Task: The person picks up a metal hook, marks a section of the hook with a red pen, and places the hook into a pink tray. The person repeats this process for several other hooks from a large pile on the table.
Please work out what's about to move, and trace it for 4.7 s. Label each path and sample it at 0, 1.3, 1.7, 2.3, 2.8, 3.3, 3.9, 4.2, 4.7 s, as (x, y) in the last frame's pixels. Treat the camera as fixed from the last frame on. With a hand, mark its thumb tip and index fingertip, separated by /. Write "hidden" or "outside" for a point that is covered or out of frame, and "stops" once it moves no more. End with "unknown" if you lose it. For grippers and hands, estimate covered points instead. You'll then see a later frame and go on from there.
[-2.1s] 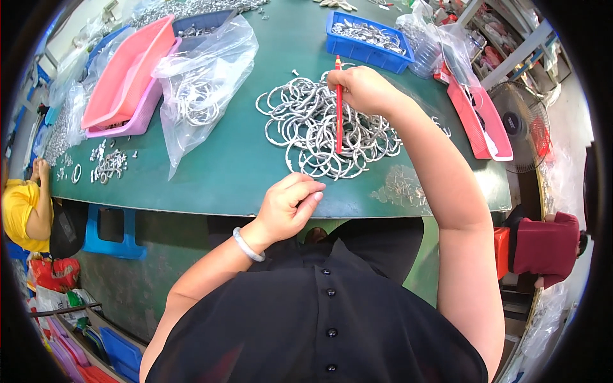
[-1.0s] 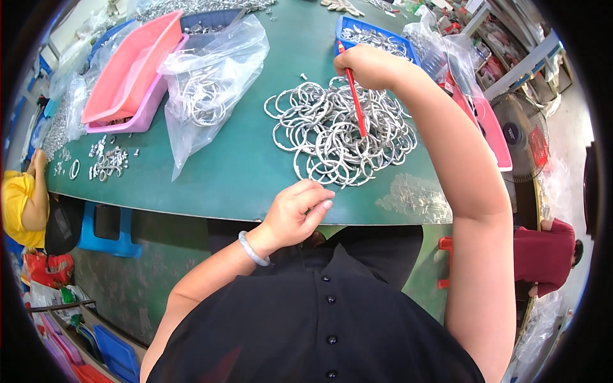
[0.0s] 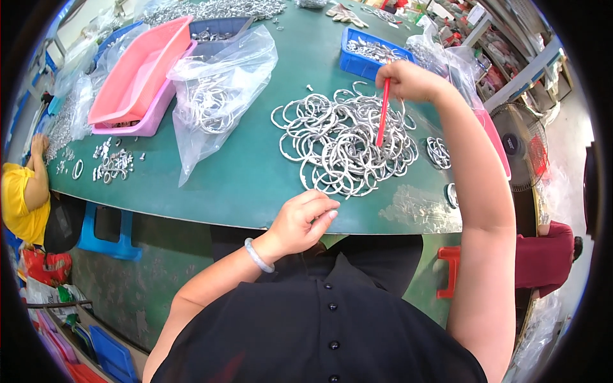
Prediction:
red pencil: (384, 108) (395, 207) (399, 214) (359, 227) (391, 216) (392, 219) (388, 221) (386, 218) (377, 227)
curved metal hook: hidden (351, 203) (352, 205) (347, 192) (337, 198) (340, 203) (337, 206) (338, 210) (339, 218)
left hand: (331, 213)/(337, 205) (327, 186)/(336, 189) (327, 186)/(336, 188) (344, 200)/(345, 190) (324, 182)/(329, 185) (320, 180)/(326, 186) (315, 178)/(319, 187) (318, 178)/(322, 188) (332, 183)/(336, 193)
right hand: (392, 95)/(382, 90) (383, 184)/(385, 170) (384, 189)/(387, 175) (358, 205)/(361, 201) (383, 186)/(389, 185) (375, 190)/(379, 183) (368, 194)/(372, 189) (365, 193)/(369, 188) (357, 205)/(362, 199)

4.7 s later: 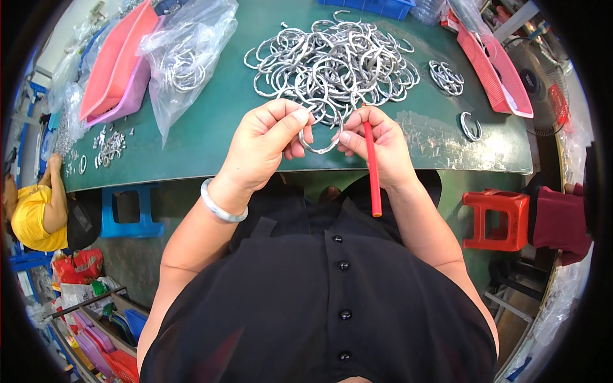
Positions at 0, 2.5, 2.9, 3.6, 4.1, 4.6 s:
red pencil: (372, 160) (391, 163) (397, 159) (388, 165) (397, 156) (397, 154)
left hand: (302, 111)/(309, 121) (299, 124)/(303, 132) (297, 124)/(302, 132) (296, 124)/(301, 132) (295, 122)/(300, 130) (296, 119)/(301, 131)
right hand: (343, 135)/(349, 127) (351, 158)/(356, 158) (359, 149)/(361, 148) (347, 163)/(351, 159) (366, 146)/(362, 147) (358, 142)/(356, 123)

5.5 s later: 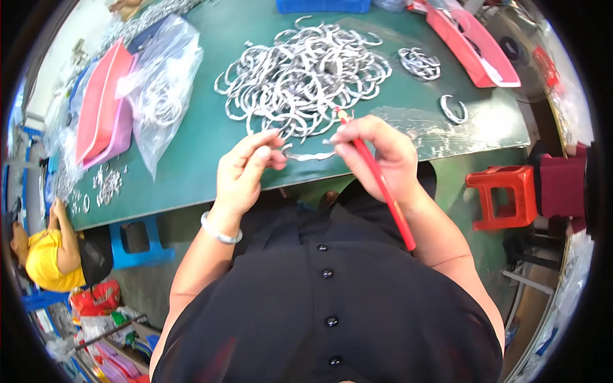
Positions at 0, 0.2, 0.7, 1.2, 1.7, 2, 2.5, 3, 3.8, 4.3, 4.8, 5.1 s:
red pencil: (377, 175) (452, 91) (441, 57) (319, 62) (314, 72) (330, 84) (308, 71) (314, 87) (336, 146) (343, 148) (344, 157) (353, 162)
curved metal hook: hidden hidden hidden hidden hidden hidden hidden (299, 73) (298, 147) (295, 150) (296, 153) (304, 144)
left hand: (269, 146)/(280, 132) (259, 143)/(269, 132) (265, 142)/(274, 134) (270, 144)/(279, 135) (270, 144)/(280, 135) (271, 145)/(281, 136) (270, 145)/(280, 136) (263, 141)/(275, 133) (262, 127)/(272, 132) (263, 130)/(269, 132) (269, 147)/(270, 140) (278, 156)/(278, 147)
right hand: (347, 143)/(349, 133) (422, 59)/(426, 48) (421, 39)/(420, 32) (306, 53)/(312, 40) (317, 59)/(316, 49) (324, 71)/(328, 62) (308, 55)/(312, 51) (305, 67)/(310, 63) (330, 138)/(326, 133) (330, 126)/(339, 116) (331, 135)/(341, 122) (333, 139)/(347, 128)

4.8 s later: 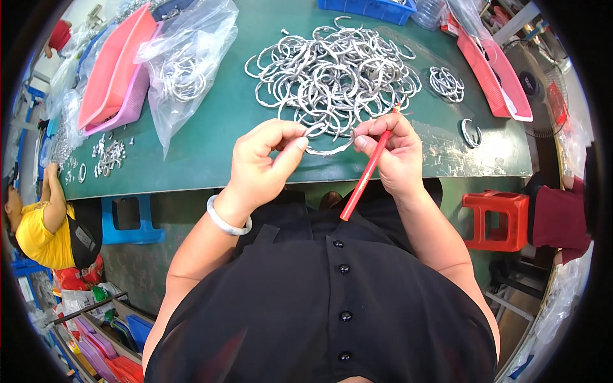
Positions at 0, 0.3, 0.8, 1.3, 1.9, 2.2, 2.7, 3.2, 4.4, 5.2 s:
red pencil: (372, 164) (380, 170) (385, 175) (368, 178) (387, 153) (387, 155) (377, 174) (377, 179) (386, 165) (386, 168)
curved metal hook: (328, 152) (338, 145) (332, 148) (325, 159) (332, 155) (333, 156) (330, 140) (323, 142) hidden hidden
clear plastic bag of hooks: (186, 68) (186, 68) (186, 68) (186, 68) (186, 68) (186, 68) (186, 68) (186, 68) (198, 59) (200, 66)
left hand: (302, 142)/(304, 135) (314, 153)/(318, 145) (299, 144)/(301, 135) (299, 134)/(309, 130) (302, 131)/(306, 136) (301, 131)/(305, 135) (302, 141)/(305, 129) (293, 136)/(297, 127) (198, 10)/(188, 24) (183, 36)/(176, 31)
right hand: (362, 140)/(374, 130) (364, 145)/(379, 137) (366, 154)/(380, 149) (345, 151)/(358, 141) (361, 130)/(367, 124) (360, 131)/(366, 125) (356, 151)/(369, 146) (363, 156)/(371, 151) (381, 141)/(383, 136) (381, 146)/(385, 140)

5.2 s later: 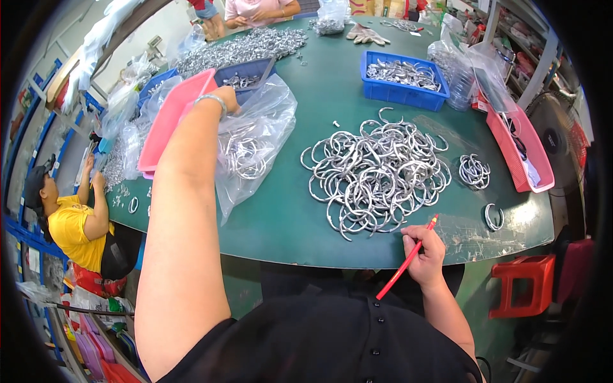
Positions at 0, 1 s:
clear plastic bag of hooks: (252, 144) (216, 127)
left hand: (237, 110)/(230, 103) (171, 56)/(161, 44)

